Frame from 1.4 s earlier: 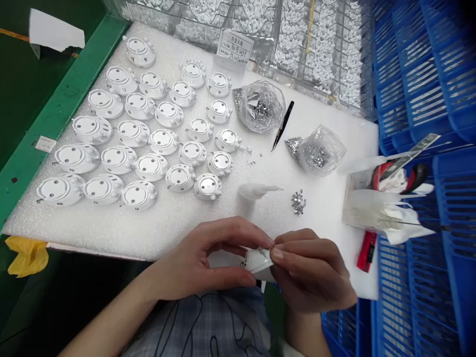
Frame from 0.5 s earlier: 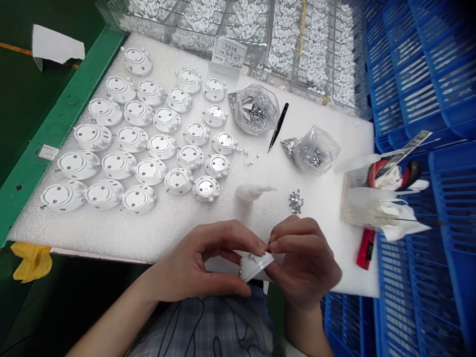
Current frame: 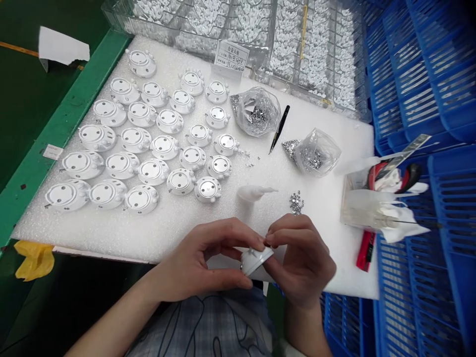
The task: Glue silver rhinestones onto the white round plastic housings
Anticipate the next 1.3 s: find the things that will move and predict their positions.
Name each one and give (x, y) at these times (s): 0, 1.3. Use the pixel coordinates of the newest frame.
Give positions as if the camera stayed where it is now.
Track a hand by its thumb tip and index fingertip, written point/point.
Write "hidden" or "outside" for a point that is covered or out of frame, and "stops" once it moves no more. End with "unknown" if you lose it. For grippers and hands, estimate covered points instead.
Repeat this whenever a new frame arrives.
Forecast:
white round plastic housing: (256, 260) (242, 232)
translucent glue bottle with nozzle: (251, 196) (331, 214)
left hand: (257, 295)/(268, 254) (236, 221)/(234, 213)
right hand: (262, 249)/(267, 245) (369, 191)/(330, 215)

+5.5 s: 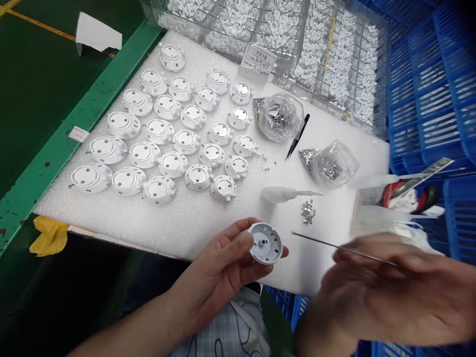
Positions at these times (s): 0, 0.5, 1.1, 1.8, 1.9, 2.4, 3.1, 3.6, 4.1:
white round plastic housing: (265, 244) (266, 245) (266, 244) (258, 237) (258, 237) (258, 237) (259, 238) (279, 266) (278, 267)
thin metal rod: (353, 252) (315, 237) (316, 235) (329, 232) (327, 232) (308, 237) (326, 235) (406, 278) outside
left hand: (262, 230)/(264, 226) (260, 232)/(260, 225) (263, 231)/(261, 227) (252, 223)/(261, 229) (252, 223)/(261, 229) (254, 222)/(263, 230) (254, 224)/(265, 222) (277, 263)/(280, 243) (278, 270)/(278, 247)
right hand: (439, 268)/(422, 272) (378, 241)/(341, 240) (373, 234)/(340, 238) (401, 237)/(360, 239) (399, 236)/(358, 239) (361, 246)/(334, 242) (395, 237)/(359, 244) outside/(447, 288) outside

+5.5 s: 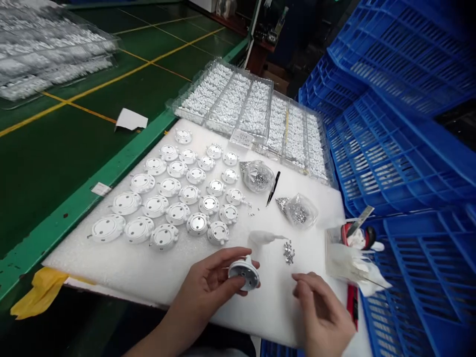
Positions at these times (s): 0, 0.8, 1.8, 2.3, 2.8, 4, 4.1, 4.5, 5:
white round plastic housing: (244, 275) (239, 272) (236, 277) (241, 274) (243, 278) (245, 285) stops
small white plastic part: hidden (269, 149) (265, 211) (261, 270) (257, 271) (258, 286) (259, 287) (260, 289) (259, 285)
left hand: (252, 276)/(253, 254) (245, 273)/(250, 264) (244, 281)/(250, 274) (247, 279)/(250, 268) (247, 279)/(246, 276) (250, 284)/(253, 284) stops
right hand: (300, 280)/(297, 280) (266, 146)/(271, 145) unknown

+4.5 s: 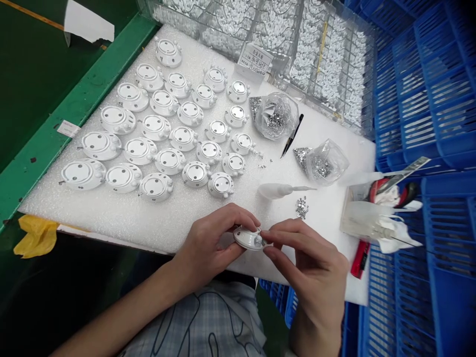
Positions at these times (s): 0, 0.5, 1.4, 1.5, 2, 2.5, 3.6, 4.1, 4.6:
left hand: (253, 238)/(257, 238) (253, 238)/(256, 239) (250, 240)/(255, 239) (250, 240)/(255, 239) (253, 239)/(256, 238) (253, 237)/(256, 239) (253, 239)/(257, 230) (263, 258)/(274, 229) (262, 255)/(274, 230)
right hand: (261, 245)/(260, 236) (264, 244)/(265, 241) (263, 244)/(265, 241) (262, 243)/(265, 240) (263, 240)/(270, 236) (264, 240)/(264, 242) (261, 242)/(267, 233) (269, 237)/(275, 230) (268, 234)/(279, 232)

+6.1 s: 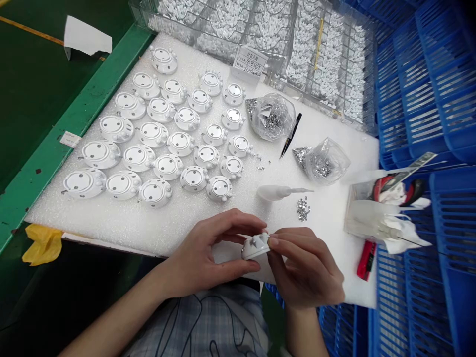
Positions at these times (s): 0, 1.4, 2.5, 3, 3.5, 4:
white round plastic housing: (255, 246) (257, 250) (258, 251) (259, 254) stops
left hand: (260, 267)/(269, 233) (260, 272)/(273, 242) (261, 273)/(273, 243) (260, 286)/(271, 243) stops
right hand: (272, 242)/(273, 240) (271, 245)/(275, 248) (270, 247)/(272, 251) (272, 250)/(275, 253) (272, 250)/(273, 256) (272, 252)/(273, 251)

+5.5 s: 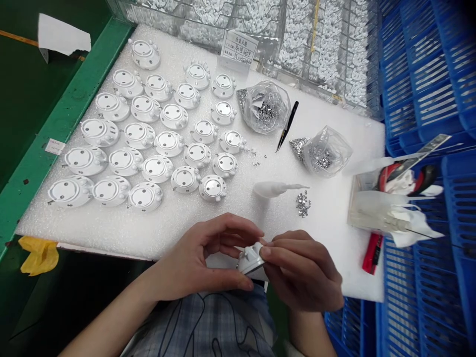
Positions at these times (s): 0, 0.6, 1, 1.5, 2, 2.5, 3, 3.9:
left hand: (259, 297)/(261, 243) (256, 300)/(262, 252) (251, 302)/(265, 254) (253, 303)/(262, 254) (251, 302)/(261, 254) (249, 305)/(259, 253) (249, 302)/(258, 251) (256, 302)/(261, 245)
right hand: (266, 249)/(260, 252) (265, 258)/(269, 256) (266, 258)/(266, 259) (265, 258)/(267, 258) (265, 259)/(260, 262) (263, 260)/(271, 250) (263, 259)/(263, 258) (266, 254)/(257, 257)

